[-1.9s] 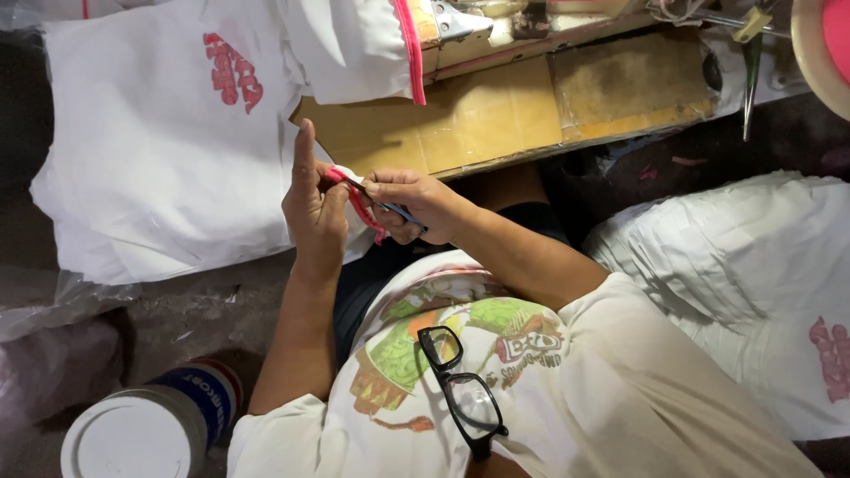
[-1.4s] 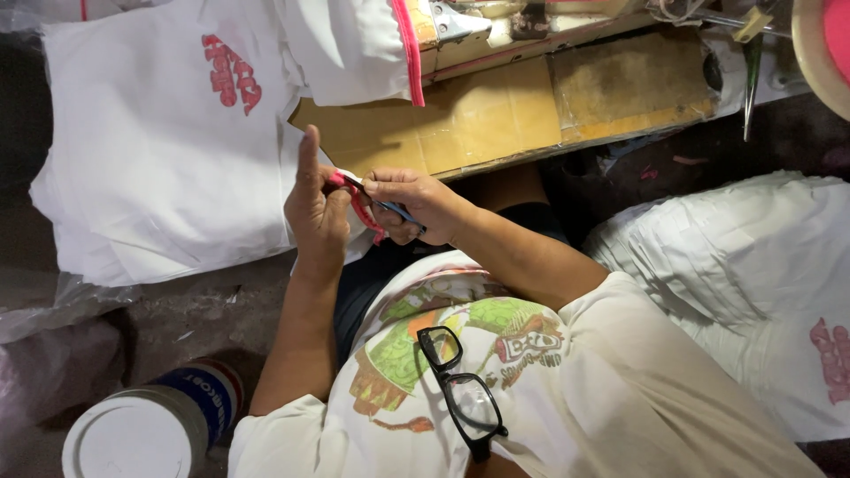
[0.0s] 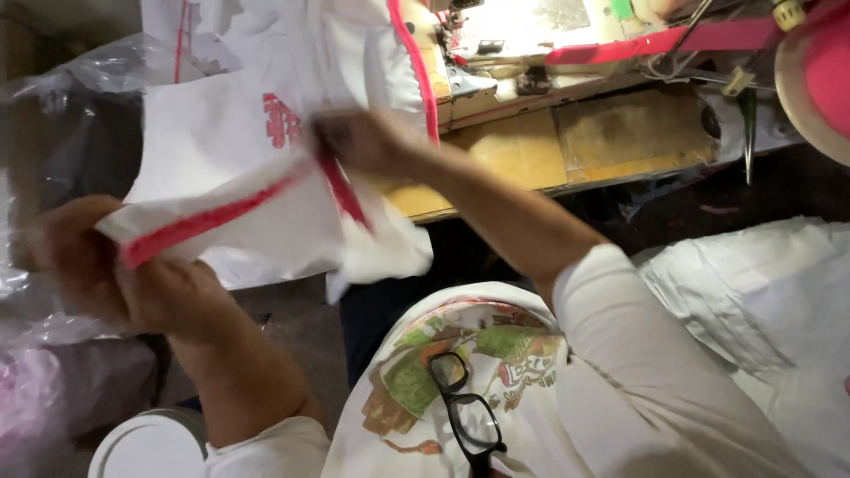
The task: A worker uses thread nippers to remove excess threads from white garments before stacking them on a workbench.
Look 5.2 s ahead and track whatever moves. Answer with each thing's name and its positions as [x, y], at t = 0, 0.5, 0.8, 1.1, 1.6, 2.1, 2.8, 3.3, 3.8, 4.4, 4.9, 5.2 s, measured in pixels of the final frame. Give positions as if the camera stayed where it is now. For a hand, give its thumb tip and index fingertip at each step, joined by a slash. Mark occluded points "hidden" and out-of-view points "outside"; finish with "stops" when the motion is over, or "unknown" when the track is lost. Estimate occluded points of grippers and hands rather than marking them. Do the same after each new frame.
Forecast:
blue-handled thread nippers: hidden [326, 166] [341, 115] [316, 96] [333, 140] [335, 159] [340, 170] [328, 164] [329, 166] [336, 175] [335, 171] [328, 175]
white garment piece with red print: [312, 226] [337, 235] [341, 219] [337, 217] [331, 215] [338, 219] [351, 225] stops
pink binding strip: [232, 212] [295, 155] [306, 152] [294, 124] [285, 143] [311, 149] [327, 149] [318, 147] [324, 146] [330, 156] stops
left hand: [119, 223]/[121, 217] [287, 158]/[285, 176] [295, 164]/[293, 188] [284, 144]/[278, 189] [276, 169]/[283, 180] [303, 171]/[314, 179] [327, 177]/[329, 194] [314, 175]/[321, 188] [328, 177]/[331, 191] [315, 174]/[319, 186] [318, 179]/[323, 185] [313, 176]/[315, 187]
right hand: [330, 140]/[332, 156] [302, 192]/[304, 152] [324, 140]/[315, 112] [305, 119]/[290, 110] [325, 151]/[314, 127] [331, 170]/[325, 148] [337, 174]/[335, 171] [325, 171]/[322, 170] [332, 171]/[329, 170] [339, 176]/[339, 180] stops

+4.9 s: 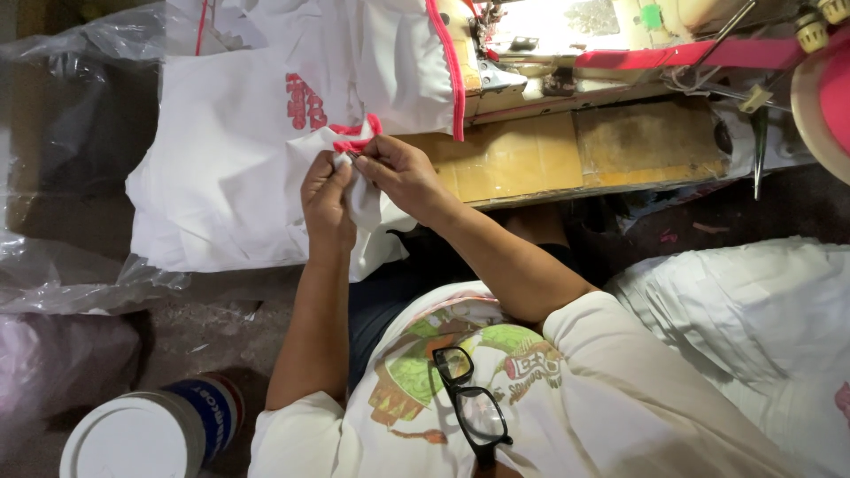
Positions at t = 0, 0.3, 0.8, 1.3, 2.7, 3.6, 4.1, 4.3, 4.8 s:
left hand: [346, 163]/[350, 169] [341, 160]/[342, 170] [343, 163]/[343, 176] [363, 180]/[365, 187] [359, 171]/[366, 159] [358, 167]/[366, 162] [353, 162]/[349, 163] [358, 162]/[360, 156] [353, 165]/[350, 162]
right hand: [361, 159]/[361, 162] [362, 165]/[363, 167] [365, 165]/[366, 170] [365, 152]/[365, 158] [367, 168]/[370, 167] [364, 167]/[368, 171] stops

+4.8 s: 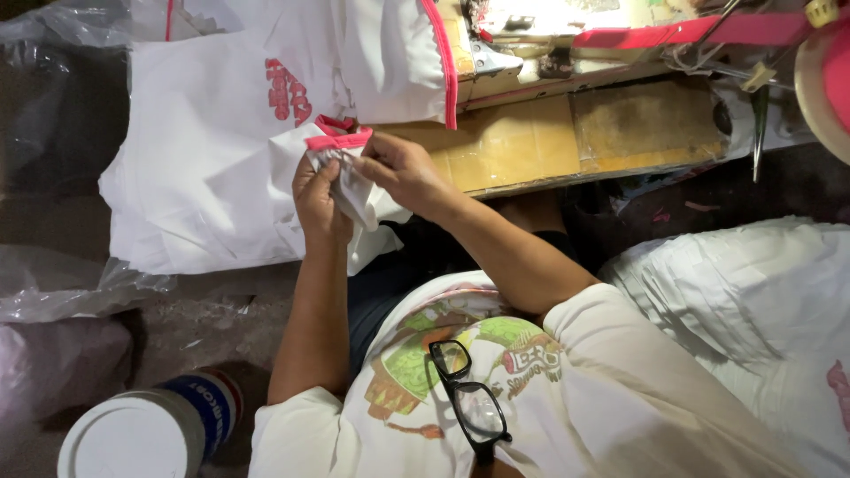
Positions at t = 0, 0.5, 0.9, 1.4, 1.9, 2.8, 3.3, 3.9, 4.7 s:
blue-handled thread nippers: [353, 155] [369, 138] [369, 156] [361, 153] [351, 150] hidden hidden [313, 41] [321, 147]
white garment piece with red print: [364, 204] [372, 201] [363, 203] [366, 198] [367, 209] [370, 201] [355, 199] [330, 196] [348, 216]
pink binding strip: [340, 138] [344, 132] [336, 135] [344, 149] [333, 137] [336, 129] [294, 101] [255, 125] [276, 138]
left hand: [339, 158]/[335, 155] [362, 170]/[359, 163] [333, 164]/[329, 151] [341, 188]/[331, 190] [345, 182]/[348, 180] [362, 201]/[353, 201] [319, 155]/[311, 163] [269, 165]/[261, 137] [305, 162]/[306, 152]
right hand: [353, 159]/[362, 165] [359, 130]/[364, 140] [361, 165]/[368, 153] [363, 123]/[365, 132] [342, 159]/[350, 156] [346, 131]/[349, 133] [310, 102]/[317, 113] [291, 52]/[296, 42] [311, 151]/[315, 154]

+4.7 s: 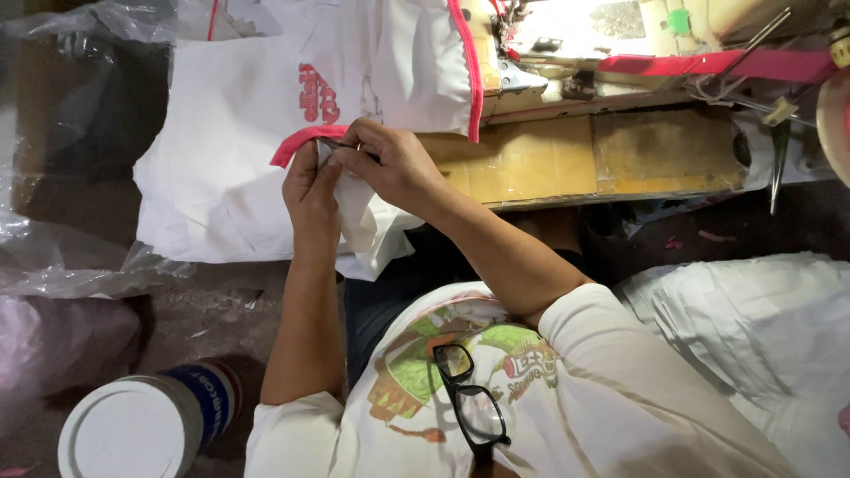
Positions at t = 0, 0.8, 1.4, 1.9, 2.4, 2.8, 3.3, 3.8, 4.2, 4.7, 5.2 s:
blue-handled thread nippers: [351, 147] [355, 148] [361, 150] [375, 146] [363, 123] [356, 131] [363, 151] [377, 145] [388, 141] [360, 141] [352, 138]
pink binding strip: [308, 135] [326, 135] [329, 137] [350, 143] [360, 111] [353, 117] [348, 132] [353, 127] [353, 134] [349, 134] [337, 131]
left hand: [332, 161]/[334, 152] [337, 159]/[340, 159] [347, 162]/[348, 154] [346, 161]/[346, 161] [352, 168]/[350, 155] [344, 162]/[348, 157] [352, 155]/[352, 153] [366, 191]/[370, 192] [323, 171]/[319, 162] [341, 190]/[338, 185] [338, 169]/[337, 167]
right hand: [341, 151]/[344, 153] [358, 157]/[363, 158] [362, 158]/[367, 158] [364, 153]/[369, 152] [358, 131]/[363, 132] [351, 143]/[361, 144] [360, 158]/[368, 160] [355, 136]/[363, 140] [375, 144]/[387, 144] [357, 146]/[359, 153] [346, 145]/[358, 147]

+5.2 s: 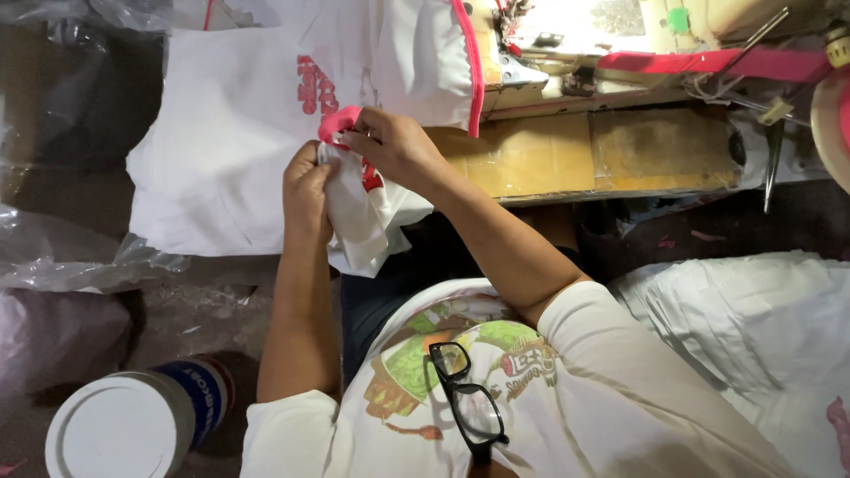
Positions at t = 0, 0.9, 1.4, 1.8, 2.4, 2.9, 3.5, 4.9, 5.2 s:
blue-handled thread nippers: [352, 131] [345, 150] [340, 146] [356, 154] [364, 154] [368, 126] [360, 155] [366, 145] [373, 145]
left hand: [338, 163]/[336, 161] [343, 163]/[342, 155] [345, 167]/[344, 155] [343, 164]/[341, 147] [333, 168]/[333, 152] [357, 188]/[360, 166] [345, 159]/[343, 150] [341, 195]/[341, 167] [348, 161]/[352, 147]
right hand: [346, 139]/[358, 141] [346, 156]/[352, 160] [342, 151]/[349, 157] [353, 158]/[359, 164] [361, 161]/[372, 159] [355, 132]/[360, 136] [355, 165]/[365, 166] [358, 153]/[366, 156] [365, 151]/[375, 148]

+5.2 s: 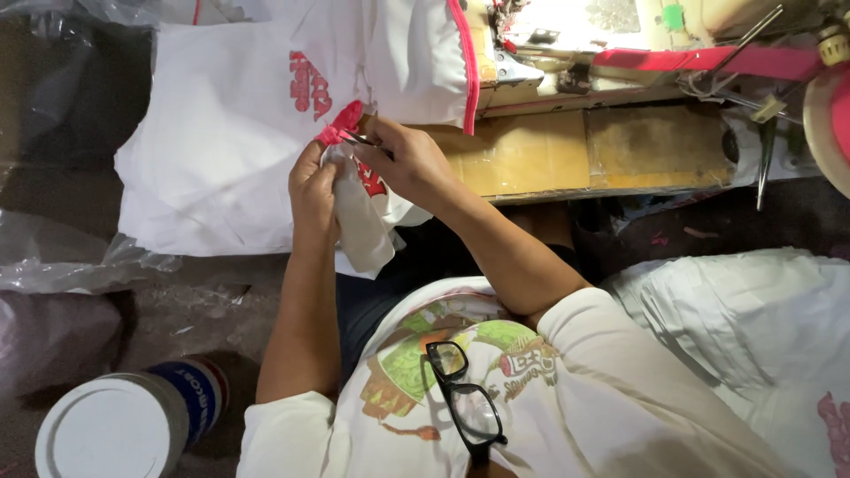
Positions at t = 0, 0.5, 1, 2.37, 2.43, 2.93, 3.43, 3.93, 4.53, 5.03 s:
blue-handled thread nippers: [368, 143] [367, 149] [355, 160] [409, 90] [412, 80] [388, 149] [453, 117] [669, 156] [677, 158] [677, 158]
white garment piece with red print: [361, 208] [364, 211] [363, 213] [395, 200] [393, 201] [380, 211] [397, 242] [360, 205] [447, 227] [453, 205]
pink binding strip: [340, 125] [344, 126] [342, 129] [388, 104] [388, 99] [376, 127] [402, 128] [520, 227] hidden hidden
white garment with pink trim: [417, 61] [417, 61] [417, 61] [417, 61] [417, 61] [417, 61] [417, 61] [417, 61] [433, 35] [374, 29]
left hand: [342, 160]/[346, 145] [344, 179]/[350, 165] [339, 168]/[340, 158] [382, 161]/[384, 137] [382, 159]/[379, 152] [366, 159]/[369, 157] [402, 196]/[405, 187] [345, 143]/[348, 138] [409, 88]/[429, 73] [404, 154]/[415, 146]
right hand: [359, 150]/[370, 147] [360, 154]/[366, 157] [361, 167]/[368, 172] [414, 99]/[418, 114] [413, 94]/[418, 110] [388, 151]/[390, 153] [447, 102]/[442, 109] [653, 168]/[670, 155] [468, 198]/[459, 201] [477, 160]/[482, 153]

